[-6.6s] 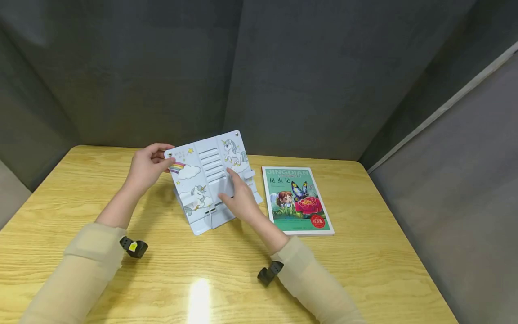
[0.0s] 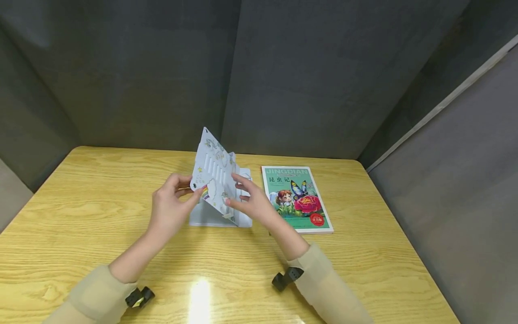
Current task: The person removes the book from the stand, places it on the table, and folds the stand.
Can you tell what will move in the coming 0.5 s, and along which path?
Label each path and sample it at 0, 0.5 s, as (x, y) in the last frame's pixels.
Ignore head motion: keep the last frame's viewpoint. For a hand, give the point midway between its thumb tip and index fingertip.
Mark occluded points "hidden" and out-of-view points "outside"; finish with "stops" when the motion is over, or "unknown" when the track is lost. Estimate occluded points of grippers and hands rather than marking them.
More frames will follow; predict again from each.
left hand: (208, 185) (219, 183)

